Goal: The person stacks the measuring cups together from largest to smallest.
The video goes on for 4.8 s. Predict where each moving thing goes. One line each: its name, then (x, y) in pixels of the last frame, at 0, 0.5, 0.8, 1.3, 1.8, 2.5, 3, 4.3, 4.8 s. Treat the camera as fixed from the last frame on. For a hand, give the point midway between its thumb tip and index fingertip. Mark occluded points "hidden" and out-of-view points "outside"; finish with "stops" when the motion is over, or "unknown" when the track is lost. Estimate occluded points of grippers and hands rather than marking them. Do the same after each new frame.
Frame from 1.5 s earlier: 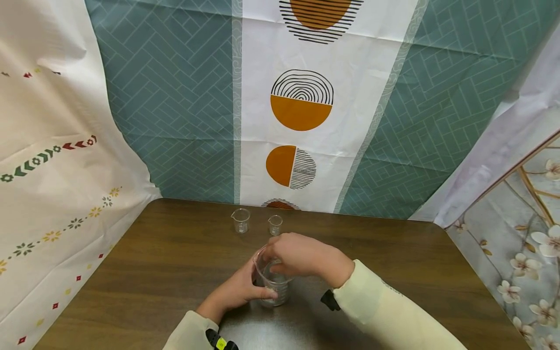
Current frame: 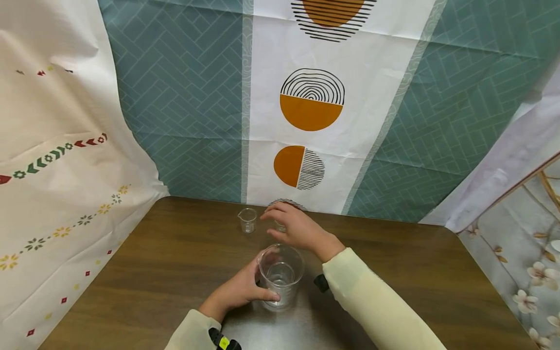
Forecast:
left hand: (277, 271) (274, 272) (273, 273) (273, 275) (270, 276) stops
right hand: (262, 226) (257, 223) (256, 221) (251, 219) (250, 217) (246, 216) (243, 217) (244, 221) (251, 225)

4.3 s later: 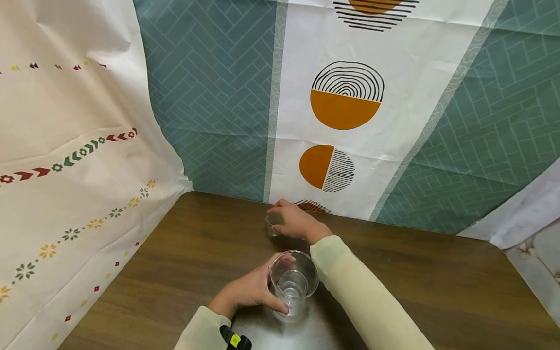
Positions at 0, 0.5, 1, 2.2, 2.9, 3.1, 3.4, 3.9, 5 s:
small clear measuring beaker: (274, 225) (279, 228) (281, 229) (288, 224) (291, 231) (291, 235) (291, 242) (293, 253) (292, 272)
right hand: (267, 221) (274, 226) (276, 227) (280, 222) (283, 229) (284, 233) (285, 239) (287, 252) (284, 273)

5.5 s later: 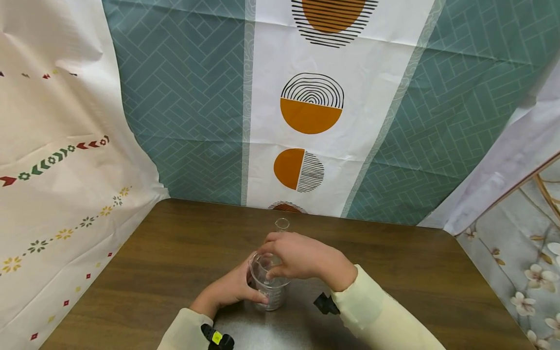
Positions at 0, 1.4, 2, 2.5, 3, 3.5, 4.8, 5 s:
small clear measuring beaker: (267, 267) (267, 274) (266, 276) (265, 276) (265, 278) (267, 280) (272, 285) (272, 285)
right hand: (261, 268) (262, 277) (262, 279) (263, 280) (262, 280) (263, 281) (263, 277) (262, 270)

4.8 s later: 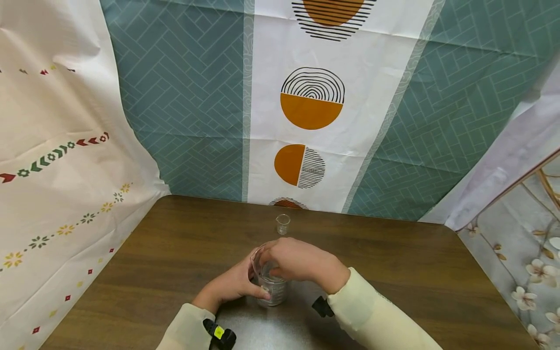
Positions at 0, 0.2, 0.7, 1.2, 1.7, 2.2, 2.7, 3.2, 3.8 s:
right hand: (263, 273) (262, 266) (262, 244) (266, 220) (272, 206) (271, 203) (272, 206) (273, 211) (272, 215)

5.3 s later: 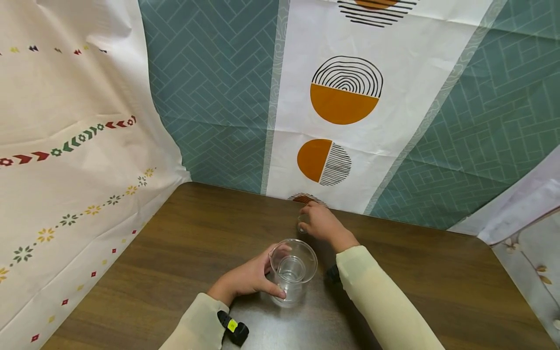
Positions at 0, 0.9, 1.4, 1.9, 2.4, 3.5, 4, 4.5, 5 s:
smallest clear measuring beaker: (303, 224) (310, 221) (313, 222) (312, 225) (310, 232) (301, 256) (294, 264) (290, 267) (289, 269)
right hand: (297, 220) (302, 218) (304, 218) (303, 222) (301, 227) (294, 253) (286, 260) (284, 263) (282, 266)

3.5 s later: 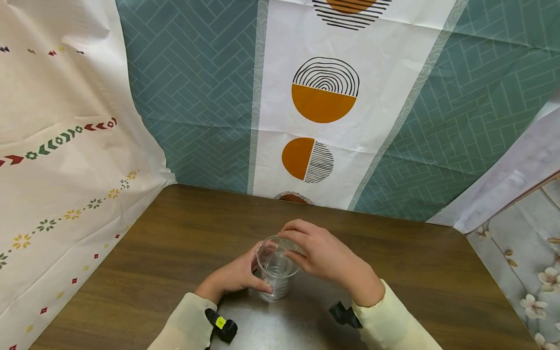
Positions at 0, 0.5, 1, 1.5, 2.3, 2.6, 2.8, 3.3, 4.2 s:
smallest clear measuring beaker: (284, 250) (278, 258) (275, 261) (274, 263) (273, 265) stops
right hand: (279, 248) (271, 256) (269, 259) (268, 262) (266, 267) stops

